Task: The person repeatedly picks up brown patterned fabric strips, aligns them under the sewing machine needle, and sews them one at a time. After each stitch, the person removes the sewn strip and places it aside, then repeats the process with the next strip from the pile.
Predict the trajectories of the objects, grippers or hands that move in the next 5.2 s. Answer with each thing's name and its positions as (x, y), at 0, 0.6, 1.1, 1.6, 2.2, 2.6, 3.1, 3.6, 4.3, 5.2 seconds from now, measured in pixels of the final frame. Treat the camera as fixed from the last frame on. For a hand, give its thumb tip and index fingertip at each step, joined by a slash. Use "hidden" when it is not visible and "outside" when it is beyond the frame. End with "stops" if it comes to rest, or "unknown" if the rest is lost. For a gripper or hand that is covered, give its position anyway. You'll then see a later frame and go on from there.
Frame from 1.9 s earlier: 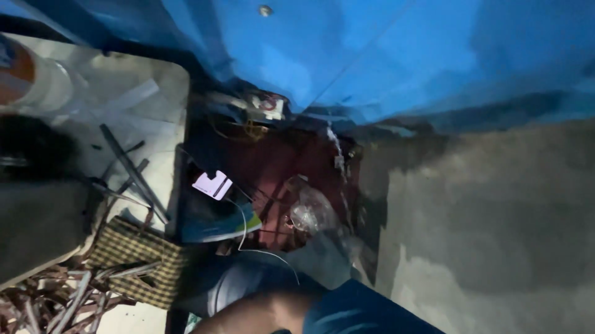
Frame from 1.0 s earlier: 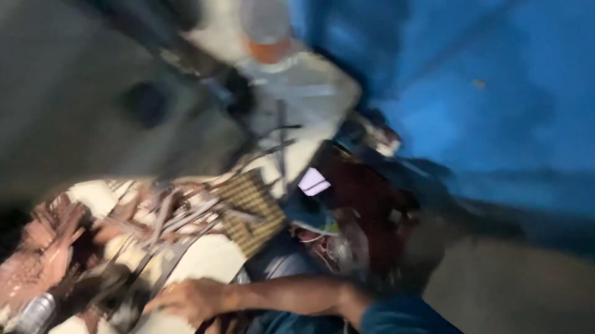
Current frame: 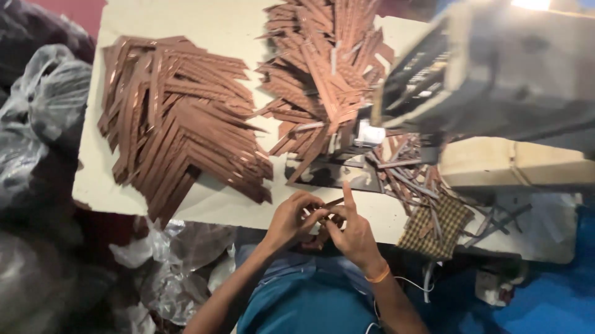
brown patterned V-shaped strap: hidden hidden (210, 134) (212, 134) (359, 205) (361, 206) (358, 204) (352, 188) (349, 180) (354, 191)
thin grey and brown strip: (330, 206) (330, 203) (356, 208) (360, 204) (346, 186) (346, 187) (346, 185) (343, 188) (341, 174) (349, 194)
left hand: (325, 212)/(321, 203) (322, 189)/(327, 191) (227, 147)/(218, 141) (207, 143)/(203, 136) (339, 195)/(342, 189) (344, 197)/(351, 193) (341, 192)/(347, 188) (339, 179)/(345, 179) (336, 172)/(342, 171) (346, 184)/(352, 176)
right hand: (327, 221)/(348, 181) (334, 216)/(329, 214) (349, 209)/(345, 203) (354, 206)/(352, 201) (348, 208)/(347, 197) (349, 210)/(346, 197) (347, 215)/(347, 201) (350, 226)/(348, 217) (350, 217)/(353, 202) (362, 242)/(354, 232)

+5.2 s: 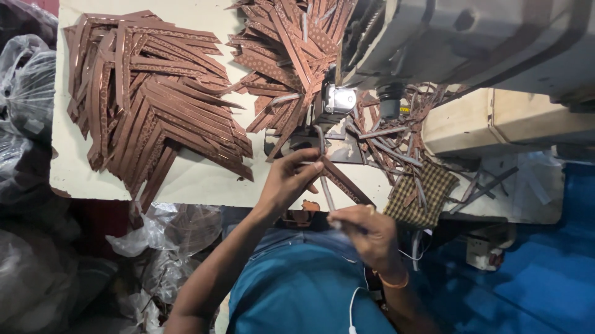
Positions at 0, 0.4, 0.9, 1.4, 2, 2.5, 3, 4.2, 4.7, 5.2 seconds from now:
brown patterned V-shaped strap: (328, 170) (339, 212) (333, 214) (331, 214) (338, 211) (338, 212) (327, 193) (333, 188) (327, 126) (330, 122)
thin grey and brown strip: (324, 174) (342, 192) (339, 195) (338, 196) (339, 191) (337, 188) (327, 168) (331, 163) (325, 112) (329, 106)
left hand: (319, 165)/(324, 154) (333, 205)/(343, 195) (332, 210)/(335, 198) (329, 213)/(332, 202) (328, 207)/(326, 204) (332, 216)/(327, 206) (324, 195)/(317, 186) (328, 187)/(314, 176) (328, 120)/(314, 110) (329, 115)/(321, 107)
right hand: (343, 222)/(334, 214) (349, 186)/(343, 179) (347, 192)/(344, 185) (345, 194)/(352, 178) (346, 176)/(353, 164) (343, 174)/(353, 163) (334, 194)/(330, 187) (335, 178)/(335, 168) (329, 133)/(332, 101) (330, 140)/(335, 106)

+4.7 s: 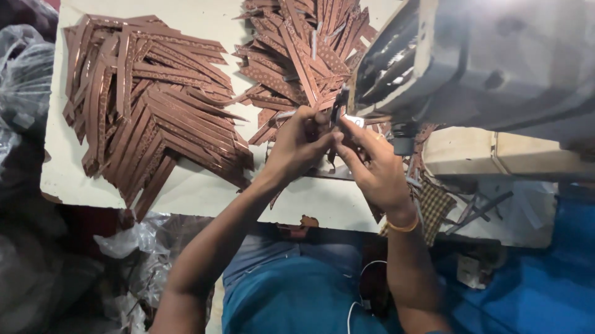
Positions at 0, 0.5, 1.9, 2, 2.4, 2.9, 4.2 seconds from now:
brown patterned V-shaped strap: (336, 142) (339, 138) (338, 133) (338, 133) (340, 131) (341, 131) (327, 123)
thin grey and brown strip: (335, 128) (339, 122) (340, 88) (339, 84) (341, 81) (342, 78) (339, 86)
left hand: (336, 135)/(322, 124) (338, 130)/(329, 121) (337, 126)/(328, 110) (337, 126)/(329, 108) (338, 127)/(334, 102) (341, 131)/(335, 101) (334, 144)/(338, 121)
right hand: (339, 150)/(344, 118) (339, 156)/(347, 123) (343, 151)/(343, 141) (349, 151)/(345, 136) (352, 148)/(347, 131) (354, 148)/(347, 130) (369, 134)/(358, 114)

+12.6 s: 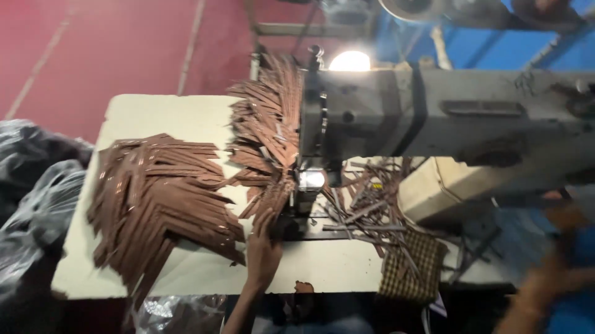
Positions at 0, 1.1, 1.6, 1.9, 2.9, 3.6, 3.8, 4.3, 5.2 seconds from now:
brown patterned V-shaped strap: hidden hidden (153, 213) (153, 213) (328, 292) (311, 267) (312, 269) (313, 269) (324, 304)
thin grey and brown strip: hidden (378, 198) (398, 226) (394, 227) (323, 297) (312, 277) (311, 274) (313, 275) (332, 283)
left hand: (277, 239)/(273, 212) (276, 237)/(267, 210) (199, 253)/(188, 243) (165, 226)/(152, 219) (312, 286)/(313, 274) (305, 270)/(312, 265) (303, 265)/(311, 261) (306, 269)/(313, 263) (330, 310)/(335, 300)
right hand: (558, 248)/(583, 250) (373, 194)/(384, 188) (400, 228)/(401, 219) (395, 231)/(395, 219) (325, 292)/(324, 278) (320, 312)/(318, 300) (324, 311)/(320, 301) (324, 314)/(321, 307) (333, 289)/(330, 283)

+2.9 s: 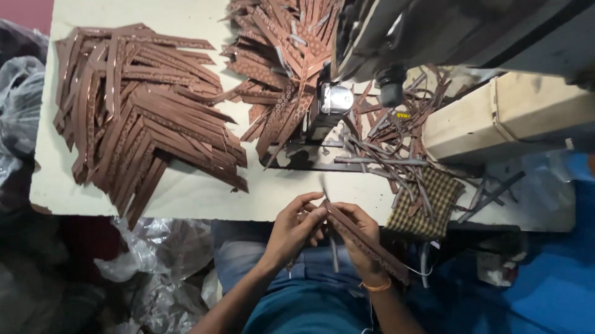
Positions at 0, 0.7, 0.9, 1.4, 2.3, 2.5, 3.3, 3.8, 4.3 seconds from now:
brown patterned V-shaped strap: (344, 225) (327, 197) (330, 200) (330, 200) (343, 242) (345, 241) (346, 239) (345, 236) (336, 223)
thin grey and brown strip: (330, 223) (319, 201) (319, 199) (322, 201) (344, 211) (343, 212) (342, 211) (341, 207) (333, 194)
left hand: (320, 212)/(321, 198) (314, 194)/(321, 190) (312, 190)/(321, 186) (315, 194)/(323, 188) (338, 237)/(344, 226) (336, 238)/(340, 223) (336, 235)/(330, 229) (337, 238)/(328, 229) (329, 224)/(324, 216)
right hand: (333, 218)/(332, 203) (324, 235)/(323, 224) (329, 235)/(326, 225) (331, 240)/(328, 233) (346, 218)/(342, 211) (346, 219)/(341, 212) (345, 207)/(353, 194) (345, 199)/(355, 190) (343, 212)/(342, 200)

